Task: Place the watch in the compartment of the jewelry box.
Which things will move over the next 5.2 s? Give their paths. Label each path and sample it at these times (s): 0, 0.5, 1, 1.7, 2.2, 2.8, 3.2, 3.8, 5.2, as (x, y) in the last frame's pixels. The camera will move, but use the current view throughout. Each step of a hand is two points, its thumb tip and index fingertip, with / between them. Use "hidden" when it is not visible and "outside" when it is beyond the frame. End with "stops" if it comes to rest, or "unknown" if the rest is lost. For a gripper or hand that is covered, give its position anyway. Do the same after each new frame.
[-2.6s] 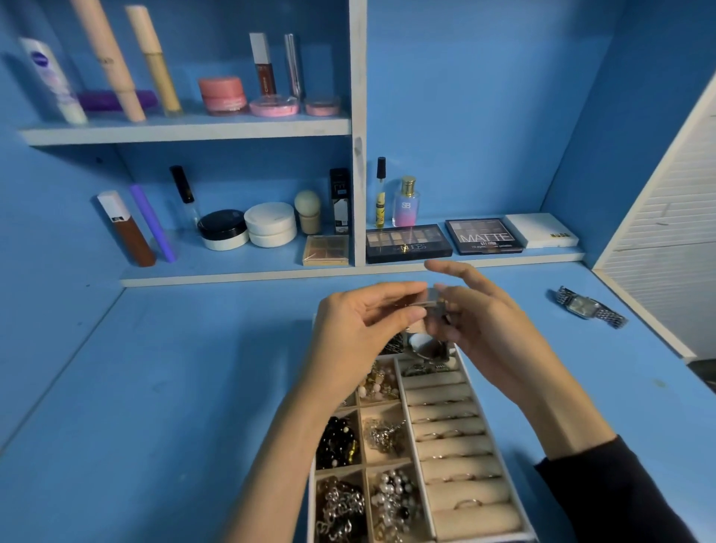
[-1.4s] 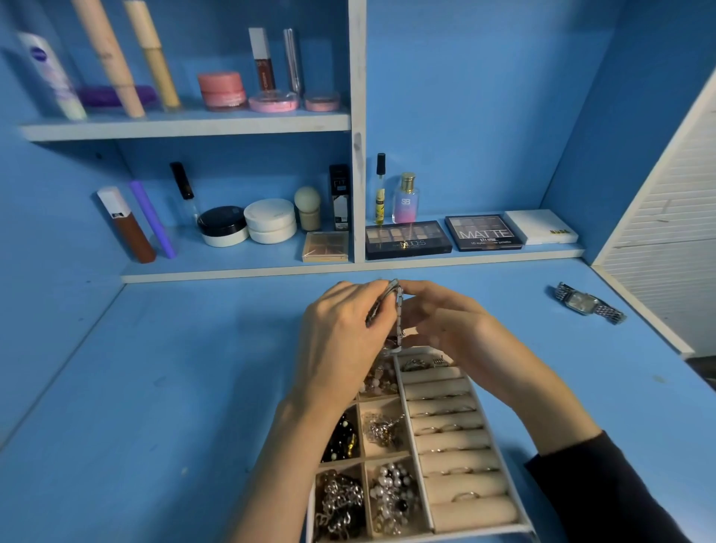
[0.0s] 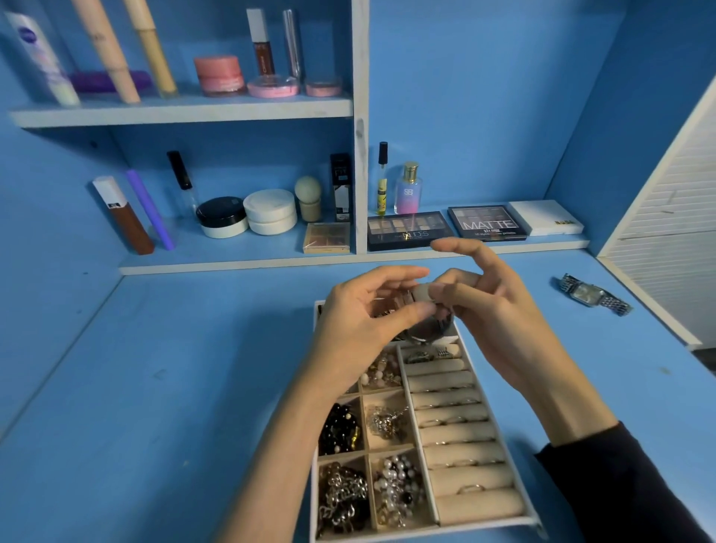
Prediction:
round dark-dial metal watch: (425, 318) (413, 326) (405, 292) (422, 297) (425, 293) (419, 310) stops
square-faced silver watch: (588, 293) (588, 293) (588, 293) (588, 293) (588, 293) (588, 293) (588, 293) (580, 289) (417, 277)
left hand: (436, 305)/(434, 271) (422, 297)/(424, 321) (408, 266)/(416, 287) (408, 269)/(410, 256) (409, 288)/(402, 292) (406, 299)/(384, 298) (415, 277)/(409, 275) (551, 302)/(551, 299) (374, 273)/(375, 233)
right hand: (433, 292)/(427, 249) (420, 300)/(424, 245) (397, 316)/(397, 263) (431, 272)/(412, 272) (423, 290)/(434, 315) (421, 305)/(430, 296) (485, 279)/(487, 274) (577, 305)/(578, 292) (443, 241)/(436, 264)

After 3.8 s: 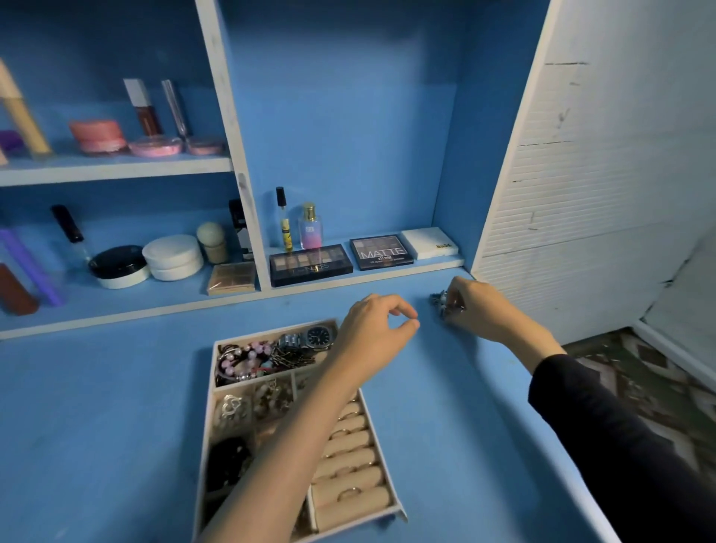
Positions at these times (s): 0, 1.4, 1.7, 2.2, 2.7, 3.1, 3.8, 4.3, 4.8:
square-faced silver watch: (445, 302) (263, 312) (256, 296) (273, 292) (251, 308) (270, 305) (230, 329) (239, 319) (280, 353)
left hand: (416, 317)/(417, 314) (248, 311)/(251, 274) (243, 304)/(232, 281) (263, 310)/(258, 288) (290, 313)/(271, 297) (287, 318)/(263, 287) (271, 306)/(278, 283) (297, 337)/(301, 307) (289, 356)/(301, 334)
right hand: (451, 315)/(450, 305) (311, 277)/(308, 296) (293, 312)/(286, 292) (307, 302)/(315, 286) (289, 308)/(293, 310) (303, 307)/(305, 282) (292, 294)/(298, 322) (307, 298)/(318, 313) (329, 346)/(325, 334)

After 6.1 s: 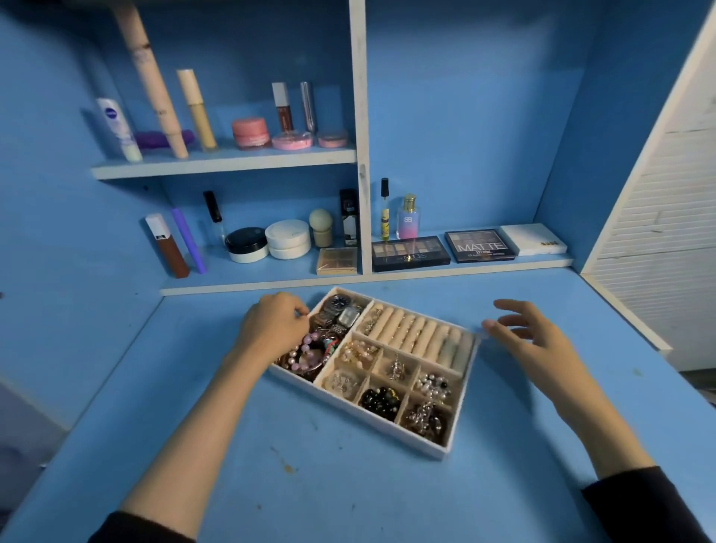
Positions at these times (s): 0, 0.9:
white compartmented jewelry box: (378, 364) (403, 375)
left hand: (302, 316)/(311, 314) (310, 367)/(325, 344)
right hand: (483, 321)/(485, 304) (487, 360)/(475, 326)

